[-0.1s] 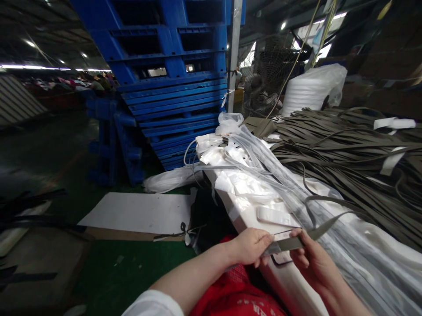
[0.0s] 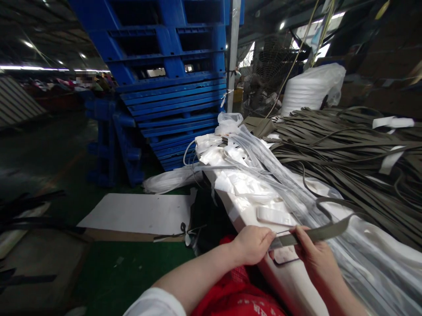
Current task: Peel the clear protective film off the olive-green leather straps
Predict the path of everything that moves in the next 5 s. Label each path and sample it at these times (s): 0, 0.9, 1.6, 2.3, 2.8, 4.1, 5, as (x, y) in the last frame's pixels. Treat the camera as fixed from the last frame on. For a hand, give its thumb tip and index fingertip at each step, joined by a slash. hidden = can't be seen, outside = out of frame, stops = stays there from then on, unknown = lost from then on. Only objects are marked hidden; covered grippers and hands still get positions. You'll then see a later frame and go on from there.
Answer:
olive-green leather strap: (298, 238) (331, 237) (339, 240) (337, 226) (354, 241) outside hidden
left hand: (279, 234)/(274, 255) (300, 232)/(300, 243) (313, 233)/(305, 254) (300, 219)/(292, 241) (315, 235)/(309, 257) outside outside

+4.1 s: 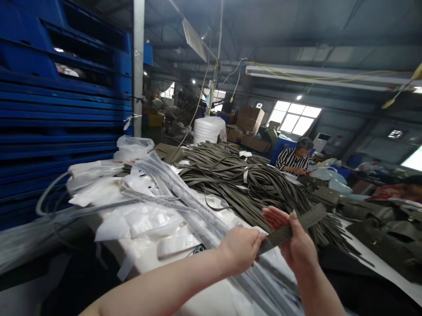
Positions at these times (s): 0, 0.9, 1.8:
olive-green leather strap: (285, 233) (302, 234) (296, 222)
left hand: (265, 232)/(259, 257) (281, 239)/(274, 247) (289, 225)/(283, 247)
right hand: (289, 214)/(266, 213) (321, 224)/(328, 205) (302, 206)/(299, 202)

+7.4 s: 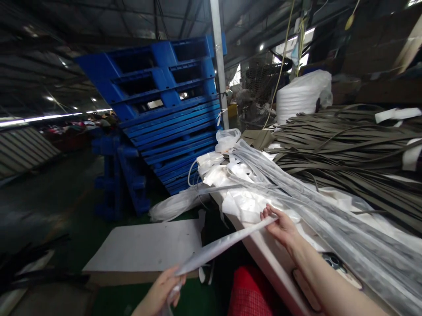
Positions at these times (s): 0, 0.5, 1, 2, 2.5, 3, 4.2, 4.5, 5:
clear plastic film sleeve: (221, 245) (220, 257) (225, 291) (241, 264) (258, 288) (258, 311) (282, 285) (295, 284) (285, 300)
right hand: (267, 209)/(268, 204) (273, 204)/(275, 201) (267, 216)/(266, 212) (258, 220)/(255, 215) (250, 263)/(247, 263) (278, 276)/(266, 276) (304, 294)/(295, 267) (310, 295)/(309, 300) (300, 308)/outside

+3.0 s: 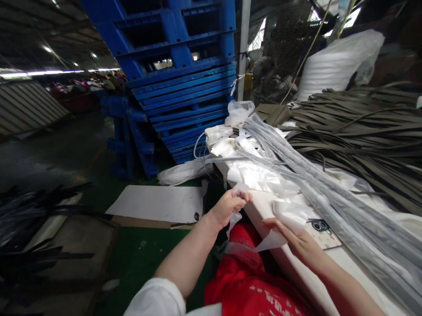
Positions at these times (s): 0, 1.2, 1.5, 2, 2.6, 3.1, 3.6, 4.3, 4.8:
clear plastic film sleeve: (254, 243) (276, 231) (287, 232) (276, 241) (281, 229) (286, 225) (287, 229) (297, 256) (298, 232)
left hand: (249, 202)/(247, 202) (292, 231)/(290, 233) (305, 250)/(296, 244) (288, 228)/(286, 228) (283, 234)/(279, 218) (282, 232)/(281, 233) (283, 232)/(281, 230) (295, 264)/(296, 258) (296, 236)/(294, 234)
right hand: (275, 223)/(263, 225) (294, 237)/(290, 221) (299, 238)/(297, 243) (289, 244)/(293, 254) (288, 237)/(287, 242) (295, 231)/(292, 232) (301, 231)/(295, 233) (289, 232)/(296, 244) (311, 230)/(314, 229)

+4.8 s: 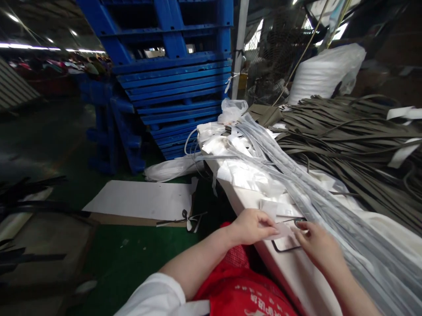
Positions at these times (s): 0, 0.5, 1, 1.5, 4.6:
clear plastic film sleeve: (282, 230) (281, 224) (282, 225) (287, 236) (271, 250)
left hand: (280, 234)/(278, 231) (276, 224)/(276, 223) (277, 224)/(277, 223) (286, 240)/(286, 239) (273, 268)/(268, 265)
right hand: (294, 228)/(296, 227) (288, 223)/(298, 218) (284, 219)/(289, 217) (294, 234)/(289, 231) (261, 215)/(252, 224)

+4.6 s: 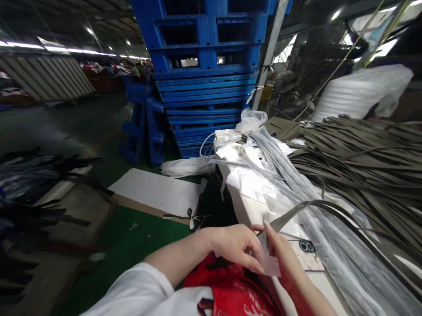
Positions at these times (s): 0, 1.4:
clear plastic film sleeve: (267, 261) (219, 237)
left hand: (265, 277)/(262, 275) (211, 255)/(218, 256)

